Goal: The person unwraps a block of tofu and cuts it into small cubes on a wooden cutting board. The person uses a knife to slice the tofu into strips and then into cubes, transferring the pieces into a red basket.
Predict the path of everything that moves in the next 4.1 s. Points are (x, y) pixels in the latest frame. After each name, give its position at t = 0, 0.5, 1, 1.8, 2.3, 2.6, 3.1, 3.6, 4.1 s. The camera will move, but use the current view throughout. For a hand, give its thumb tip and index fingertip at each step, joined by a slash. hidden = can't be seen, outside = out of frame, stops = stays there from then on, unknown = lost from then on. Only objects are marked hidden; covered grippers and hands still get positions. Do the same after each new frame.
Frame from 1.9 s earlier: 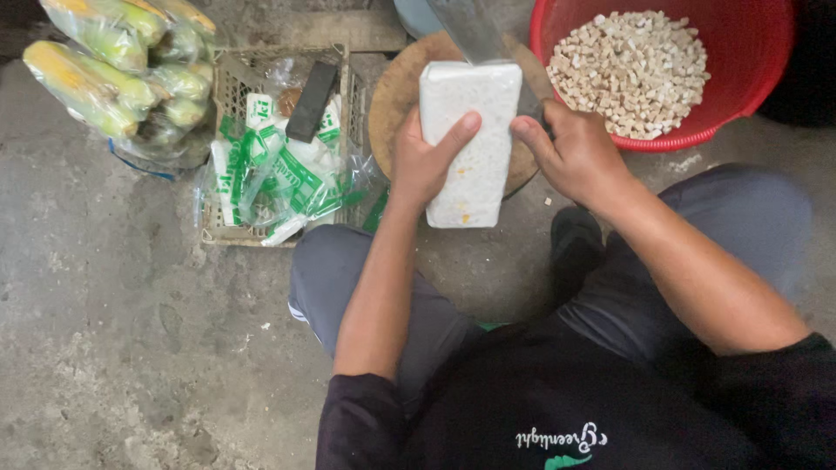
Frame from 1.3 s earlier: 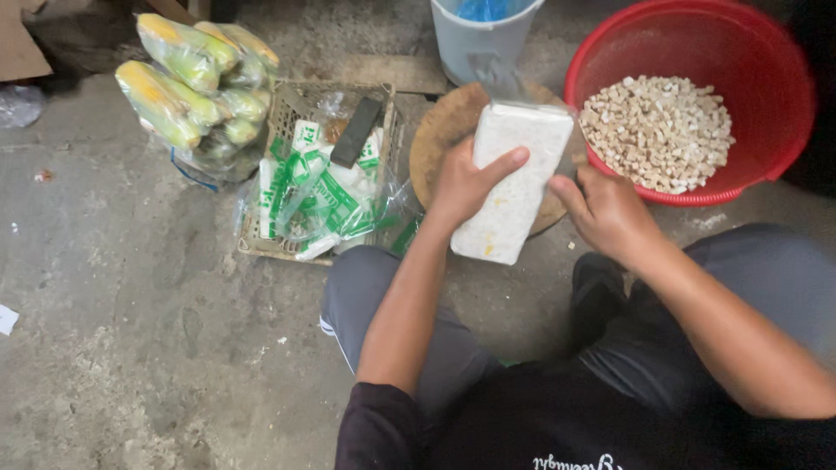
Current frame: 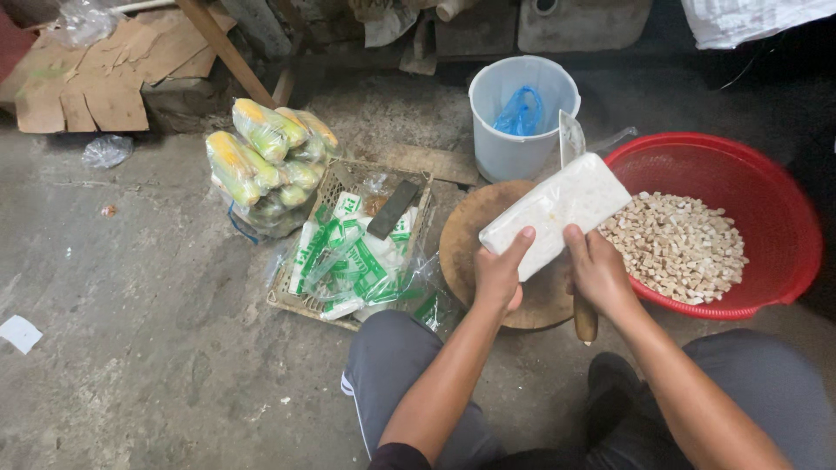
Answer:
white tofu block: (556, 215) (558, 216) (545, 215) (525, 225) (503, 234) (499, 248) (389, 222) (494, 267) (501, 266)
large knife with wooden handle: (579, 235) (577, 237) (560, 251) (517, 289) (501, 294) (497, 317) (553, 284) (528, 294) (528, 294)
clear plastic wrapper with green print: (556, 215) (558, 216) (545, 215) (525, 225) (503, 234) (499, 248) (389, 222) (494, 267) (501, 266)
left hand: (530, 233)/(525, 220) (529, 233)/(526, 219) (520, 231)/(517, 219) (512, 236)/(511, 225) (478, 199)/(532, 214) (479, 226)/(517, 228) (352, 229)/(389, 193) (482, 252)/(501, 252) (499, 263)/(501, 255)
right hand: (570, 227)/(569, 253) (577, 221)/(575, 254) (562, 236)/(566, 268) (527, 281)/(529, 309) (528, 295)/(529, 325) (528, 315)/(524, 348) (581, 297)/(586, 315) (628, 374)/(633, 331) (631, 410)/(632, 378)

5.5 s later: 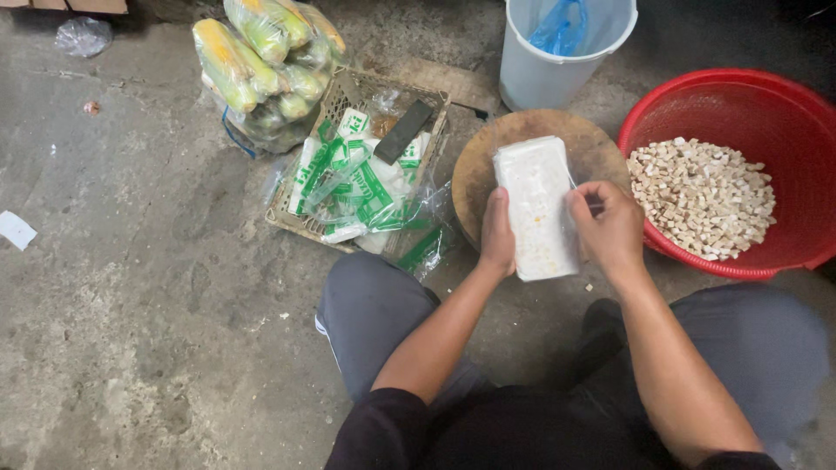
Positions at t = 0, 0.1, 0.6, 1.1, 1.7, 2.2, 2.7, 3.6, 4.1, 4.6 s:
white tofu block: (538, 209) (534, 208) (514, 185) (419, 168) (493, 185) (555, 238) (509, 214) (505, 210) (509, 212) (520, 193)
large knife with wooden handle: (596, 209) (596, 209) (596, 209) (596, 209) (596, 209) (596, 209) (596, 209) (594, 240) (553, 282) (588, 249)
clear plastic wrapper with green print: (538, 209) (534, 208) (517, 195) (425, 170) (537, 246) (687, 210) (656, 257) (354, 201) stops
left hand: (500, 192)/(520, 186) (484, 192)/(529, 183) (484, 174)/(512, 164) (395, 160)/(420, 147) (466, 170)/(502, 161) (543, 222)/(557, 202) (516, 194)/(475, 164) (379, 200)/(362, 121) (506, 199)/(476, 192) (510, 204)/(490, 191)
right hand: (571, 193)/(578, 193) (552, 203)/(557, 200) (528, 284)/(538, 279) (606, 282)/(608, 278) (549, 256)/(556, 242) (775, 211)/(767, 204) (756, 231)/(749, 221) (590, 264)/(600, 231) (551, 302)/(561, 275) (584, 273)/(596, 252)

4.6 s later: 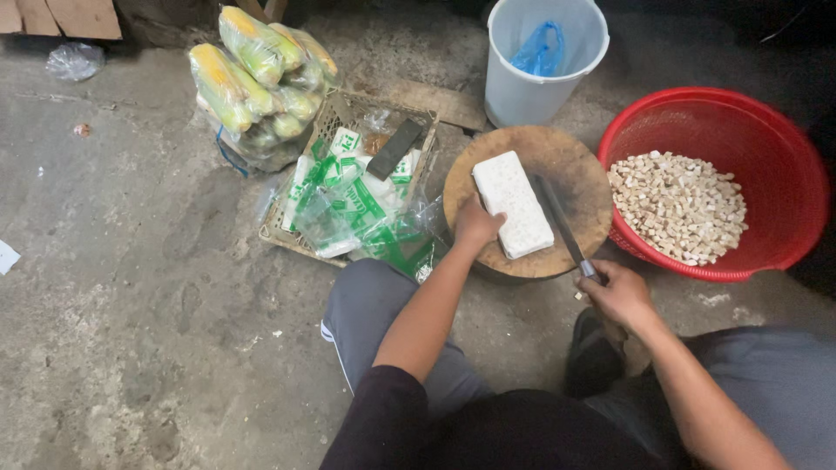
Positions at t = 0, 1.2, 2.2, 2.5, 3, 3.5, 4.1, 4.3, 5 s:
large knife with wooden handle: (579, 255) (558, 205) (637, 344) (592, 244) (545, 216) (591, 282) (580, 228) (546, 219) (553, 219)
left hand: (503, 215)/(483, 203) (530, 235)/(509, 160) (527, 239)/(518, 165) (533, 239)/(503, 160) (525, 238)/(499, 164) (526, 237)/(508, 162) (531, 239)/(495, 161) (529, 239)/(496, 162) (530, 236)/(506, 156)
right hand: (575, 279)/(586, 259) (558, 240)/(573, 234) (642, 385)/(661, 382) (594, 284)/(605, 281) (545, 245)/(562, 248) (599, 320)/(620, 314) (579, 258)/(594, 255) (543, 246)/(560, 240) (555, 253)/(569, 245)

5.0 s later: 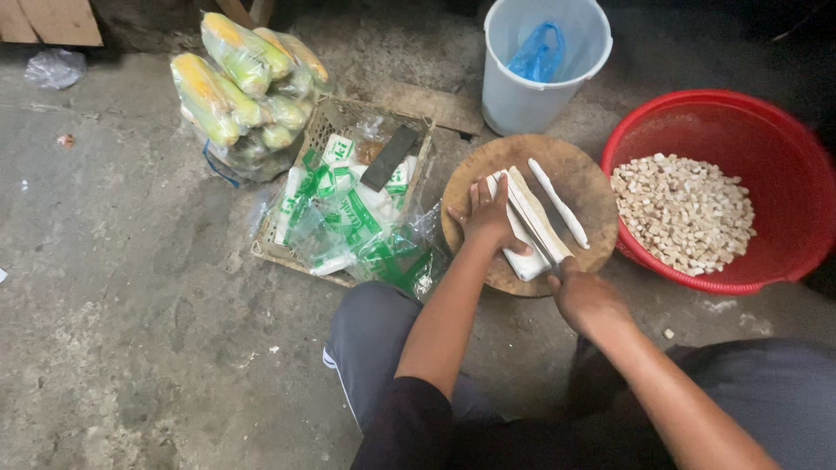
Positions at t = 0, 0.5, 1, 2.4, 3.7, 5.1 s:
large knife with wooden handle: (550, 258) (642, 360) (537, 256) (562, 270) (629, 368) (531, 249)
left hand: (527, 259)/(501, 176) (534, 269)/(490, 183) (527, 272)/(488, 186) (530, 277)/(488, 187) (522, 278)/(499, 190) (527, 268)/(486, 192)
right hand: (552, 280)/(567, 270) (657, 397)/(673, 389) (539, 275)/(556, 266) (563, 293)/(580, 286) (648, 404)/(667, 402) (533, 266)/(549, 259)

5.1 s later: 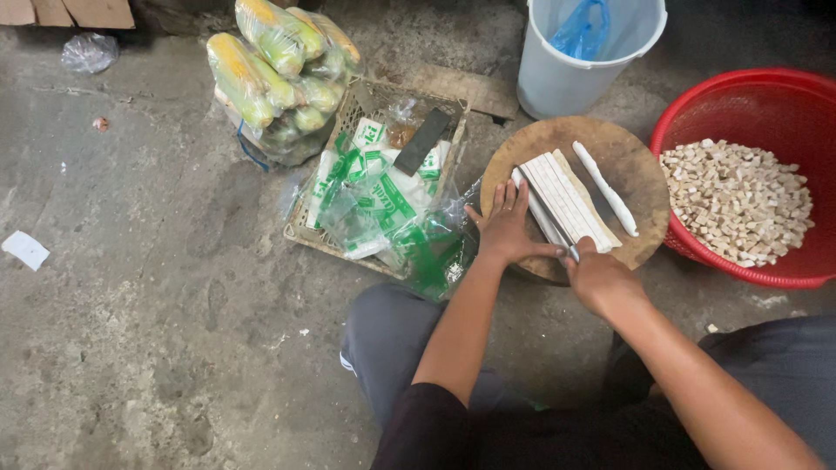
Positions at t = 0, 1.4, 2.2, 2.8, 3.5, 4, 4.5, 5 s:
white tofu block: (563, 206) (552, 212) (556, 212) (555, 214) (546, 210) (549, 211) (532, 218) (541, 217)
large knife with wooden handle: (567, 242) (640, 185) (640, 187) (640, 187) (640, 187) (640, 180) (613, 233) (619, 237)
left hand: (562, 261)/(519, 181) (539, 201)/(503, 196) (539, 193)/(528, 192) (535, 195)/(525, 196) (601, 237)/(563, 180) (595, 230)/(571, 171) (582, 241)/(556, 177) (582, 243)/(575, 189)
right hand: (570, 261)/(587, 253) (645, 223)/(658, 188) (587, 210)/(586, 188) (582, 204)/(581, 193) (526, 254)/(534, 240) (645, 228)/(647, 188) (612, 263)/(626, 237) (618, 263)/(631, 238)

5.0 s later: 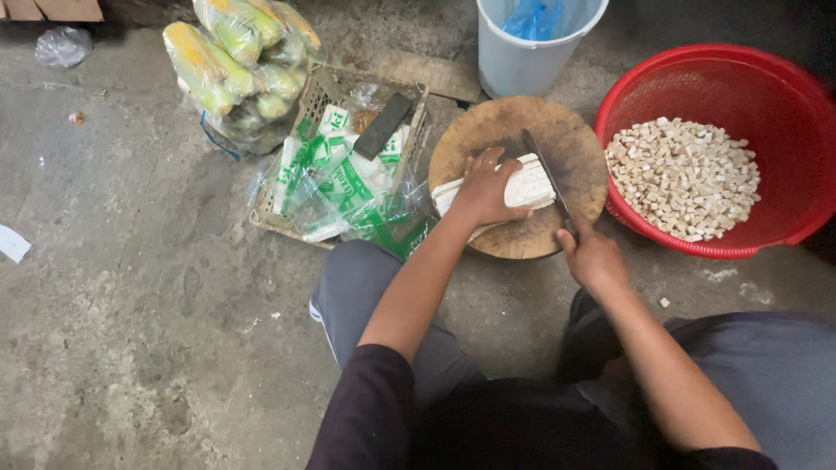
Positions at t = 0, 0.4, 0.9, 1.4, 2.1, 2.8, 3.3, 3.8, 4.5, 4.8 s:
large knife with wooden handle: (563, 209) (565, 219) (570, 237) (553, 215) (565, 212) (563, 233) (558, 211) (557, 235) (558, 240) (552, 227)
left hand: (527, 215)/(520, 164) (520, 207)/(523, 178) (526, 207)/(529, 177) (526, 203)/(530, 189) (527, 210)/(530, 193) (527, 205)/(529, 183) (526, 211)/(524, 188) stops
right hand: (560, 232)/(574, 210) (560, 241)/(574, 213) (569, 255)/(591, 260) (553, 229)/(575, 233) (568, 226)/(585, 229) (562, 252)/(584, 256) (558, 223)/(575, 227) (555, 252)/(578, 255) (557, 255)/(576, 258) (553, 243)/(571, 243)

